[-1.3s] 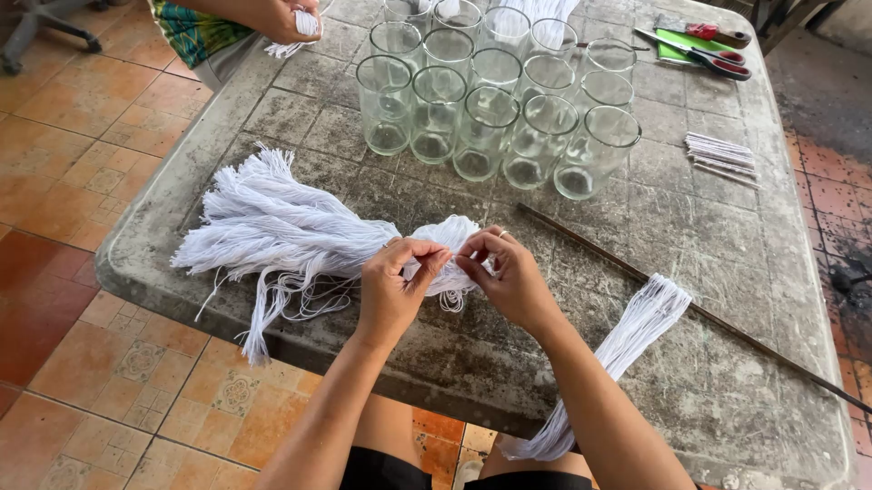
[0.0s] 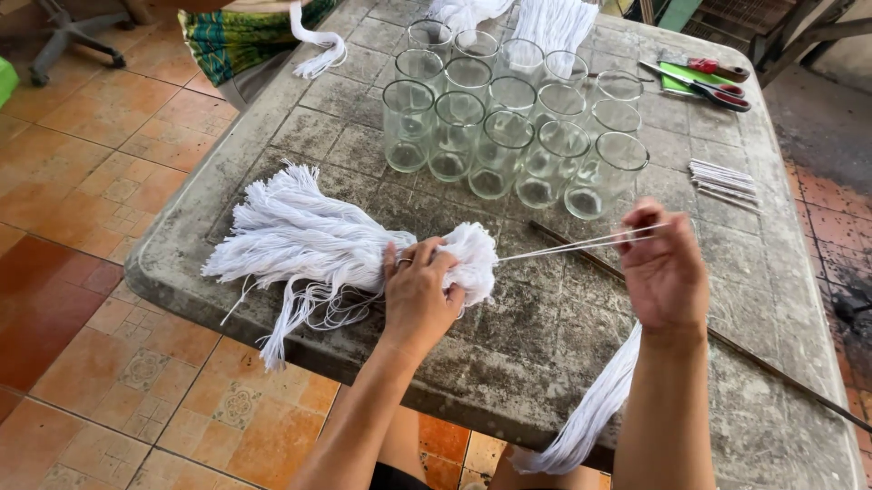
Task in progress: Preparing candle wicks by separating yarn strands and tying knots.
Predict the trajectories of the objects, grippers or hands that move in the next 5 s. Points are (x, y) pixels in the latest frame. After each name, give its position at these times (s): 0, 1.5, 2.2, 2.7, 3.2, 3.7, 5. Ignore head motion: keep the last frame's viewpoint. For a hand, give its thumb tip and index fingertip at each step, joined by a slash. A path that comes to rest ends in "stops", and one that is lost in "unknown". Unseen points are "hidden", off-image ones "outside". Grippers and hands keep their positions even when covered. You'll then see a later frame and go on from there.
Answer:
large knotted white yarn bundle: (347, 245) (309, 237) (309, 237) (309, 237) (297, 237) (301, 234) (314, 232)
white yarn strand: (572, 246) (544, 334) (529, 313) (492, 290) (428, 300) (449, 297) (581, 352)
white yarn strand: hidden hidden hidden hidden hidden (454, 219) (558, 302)
left hand: (456, 289)/(455, 268) (432, 343)/(433, 334) (400, 301)/(394, 304) (344, 290)/(330, 294) (402, 220)/(406, 217) (409, 237)/(420, 231) (414, 320)/(436, 312)
right hand: (681, 216)/(657, 237) (701, 277)/(685, 280) (738, 264)/(726, 253) (750, 245)/(733, 227) (418, 240)/(427, 238) (446, 242)/(445, 239) (732, 292)/(736, 301)

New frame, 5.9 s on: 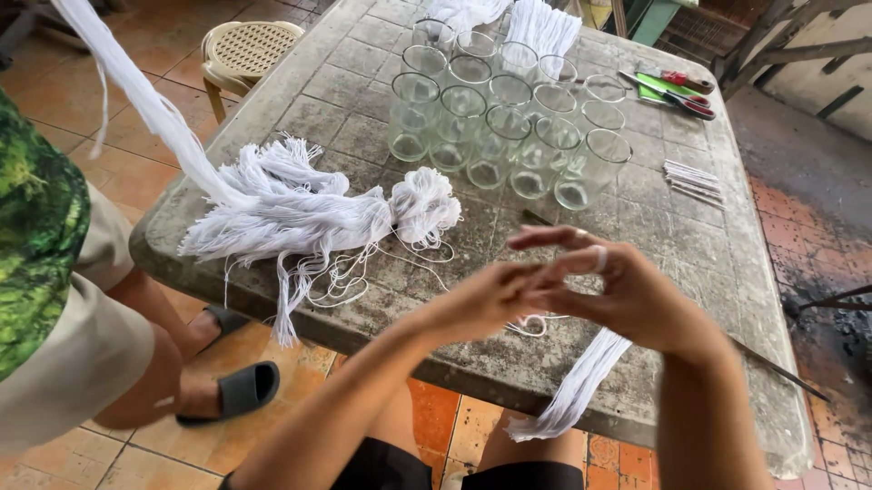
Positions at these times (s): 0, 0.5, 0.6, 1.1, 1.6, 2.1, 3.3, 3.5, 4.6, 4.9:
white yarn strand: (531, 324) (508, 301) (501, 308) (511, 310) (509, 312) (536, 309) (541, 323) (569, 324) (504, 306) (500, 320)
white yarn strand: (436, 276) (467, 297) (454, 292) (458, 292) (463, 292) (459, 292) (443, 273) stops
left hand: (552, 296)/(564, 287) (424, 301)/(416, 300) (396, 288)/(393, 285) (380, 334)/(369, 336) (371, 321)/(361, 326) (448, 309)/(440, 306) (418, 321)/(408, 286) (550, 293)/(545, 282) (539, 321)/(555, 324) (536, 299)/(540, 299)
right hand: (536, 300)/(524, 296) (646, 281)/(644, 275) (639, 291)/(637, 288) (649, 284)/(647, 283) (654, 289)/(659, 288) (657, 276)/(660, 277) (693, 284)/(714, 278) (602, 283)/(631, 258) (539, 284)/(534, 276) (556, 317)/(553, 306)

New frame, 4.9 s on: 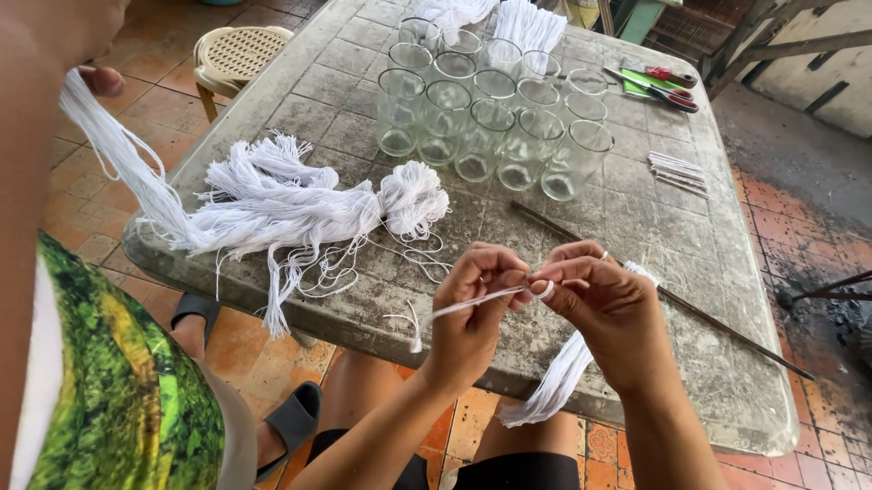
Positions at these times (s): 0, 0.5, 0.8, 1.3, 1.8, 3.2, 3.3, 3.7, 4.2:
white yarn strand: (484, 298) (495, 300) (527, 279) (524, 285) (517, 291) (511, 303) (510, 302) (508, 302) (497, 307)
left hand: (517, 275)/(522, 276) (525, 304)/(532, 338) (528, 284)/(519, 277) (517, 287)/(520, 284) (507, 284)/(506, 290) (494, 289)/(493, 297) (496, 289)/(494, 297) (493, 287)/(490, 295) (483, 284)/(481, 274)
right hand: (538, 294)/(535, 283) (533, 278)/(537, 276) (522, 281)/(527, 279) (525, 290)/(525, 289) (523, 287)/(518, 292) (526, 307)/(509, 296) (524, 300)/(507, 296) (523, 308)/(514, 305) (511, 317)/(507, 319)

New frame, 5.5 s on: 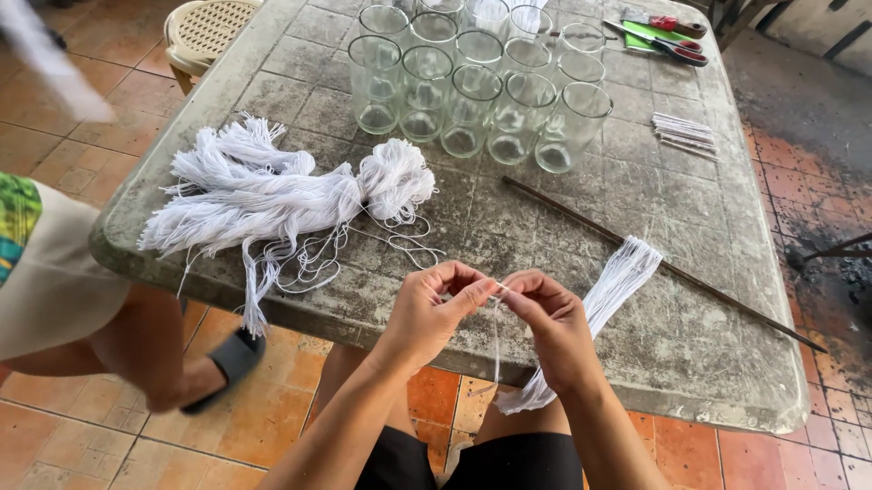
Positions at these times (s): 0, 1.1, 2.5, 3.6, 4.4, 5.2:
white yarn strand: (497, 297) (498, 311) (487, 244) (557, 271) (461, 305) (546, 283)
white yarn strand: (410, 242) (410, 242) (405, 230) (527, 250) (446, 254) (526, 232)
left hand: (494, 284)/(492, 291) (495, 297)/(500, 285) (482, 282)/(469, 280) (354, 239)/(363, 253) (448, 245)/(452, 254) (414, 264)/(402, 300)
right hand: (502, 295)/(505, 297) (491, 300)/(490, 300) (471, 263)/(443, 258) (755, 253)/(748, 266) (438, 287)/(439, 261) (680, 211)/(657, 217)

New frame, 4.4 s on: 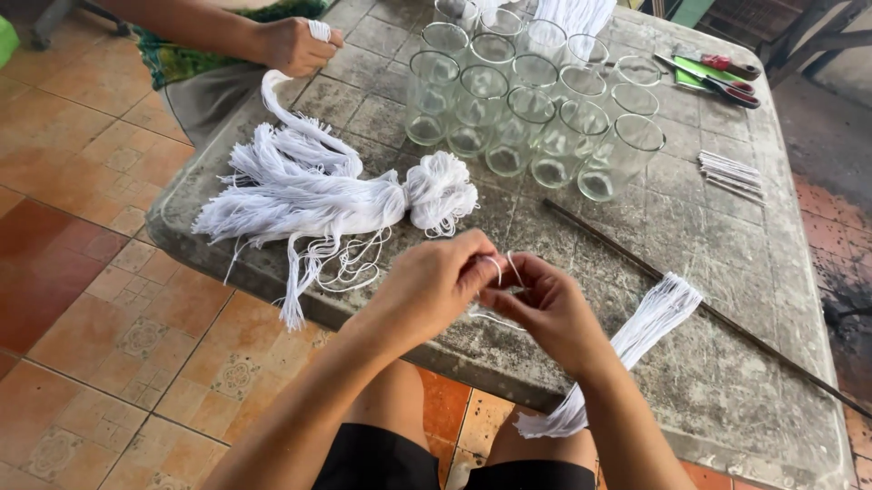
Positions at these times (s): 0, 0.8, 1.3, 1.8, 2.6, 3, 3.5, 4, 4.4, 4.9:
white yarn strand: (497, 320) (581, 306) (578, 302) (580, 305) (585, 305) (583, 303) (581, 305) (579, 303) (583, 305) (599, 308)
white yarn strand: (492, 268) (576, 254) (536, 286) (544, 294) (532, 293) (530, 293) (530, 308) (527, 312) (530, 316) (560, 283)
left hand: (493, 259)/(494, 268) (455, 274)/(438, 308) (446, 316)/(430, 297) (486, 278)/(474, 284) (470, 293)/(458, 295) (497, 285)/(491, 270) (454, 311)/(442, 307) (440, 312)/(429, 311) (437, 319)/(425, 317) (371, 264)/(363, 257)
right hand: (477, 299)/(479, 274) (733, 249)/(707, 252) (670, 291)/(650, 292) (687, 295)/(666, 297) (713, 303)/(692, 306) (698, 301)/(676, 303) (680, 304)/(660, 306) (682, 307)/(669, 314) (688, 309)/(671, 313) (763, 310)/(763, 280)

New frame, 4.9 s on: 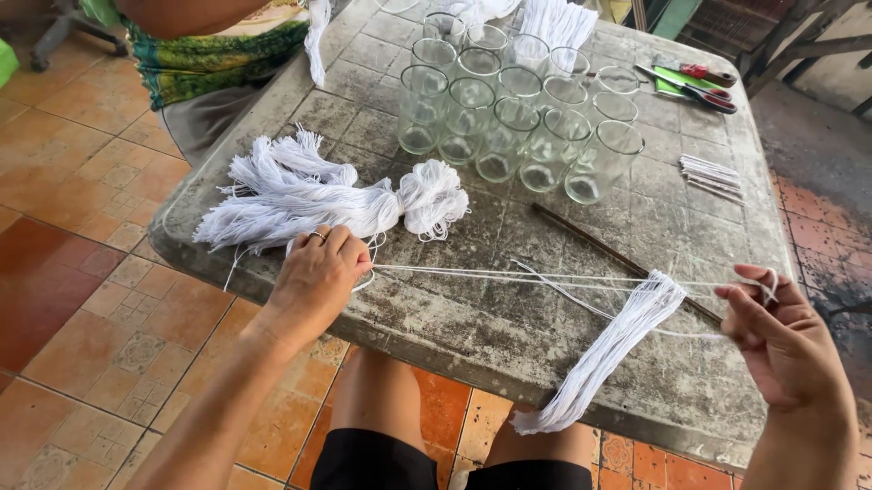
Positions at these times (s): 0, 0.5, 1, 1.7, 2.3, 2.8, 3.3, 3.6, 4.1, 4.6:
white yarn strand: (586, 305) (581, 299) (583, 330) (564, 253) (528, 343) (525, 351) (527, 362) (523, 372) (520, 376) (524, 369)
white yarn strand: (545, 278) (560, 300) (553, 294) (506, 271) (474, 282) (521, 284) (519, 297) (514, 300) (504, 304) (515, 301)
left hand: (368, 267)/(360, 260) (444, 300)/(429, 280) (605, 256)/(602, 239) (519, 306)/(534, 295) (511, 277)/(516, 259) (513, 281)/(509, 285) (524, 303)/(520, 297) (507, 294)/(506, 294) (500, 294)/(495, 305) (505, 299)/(499, 305)
right hand: (736, 300)/(735, 272) (681, 260)/(706, 228) (622, 263)/(639, 199) (538, 267)/(541, 259) (527, 283)/(530, 288) (516, 291)/(527, 296) (518, 300)/(525, 305) (531, 297)/(527, 300) (511, 309)/(512, 316) (511, 307)/(513, 310)

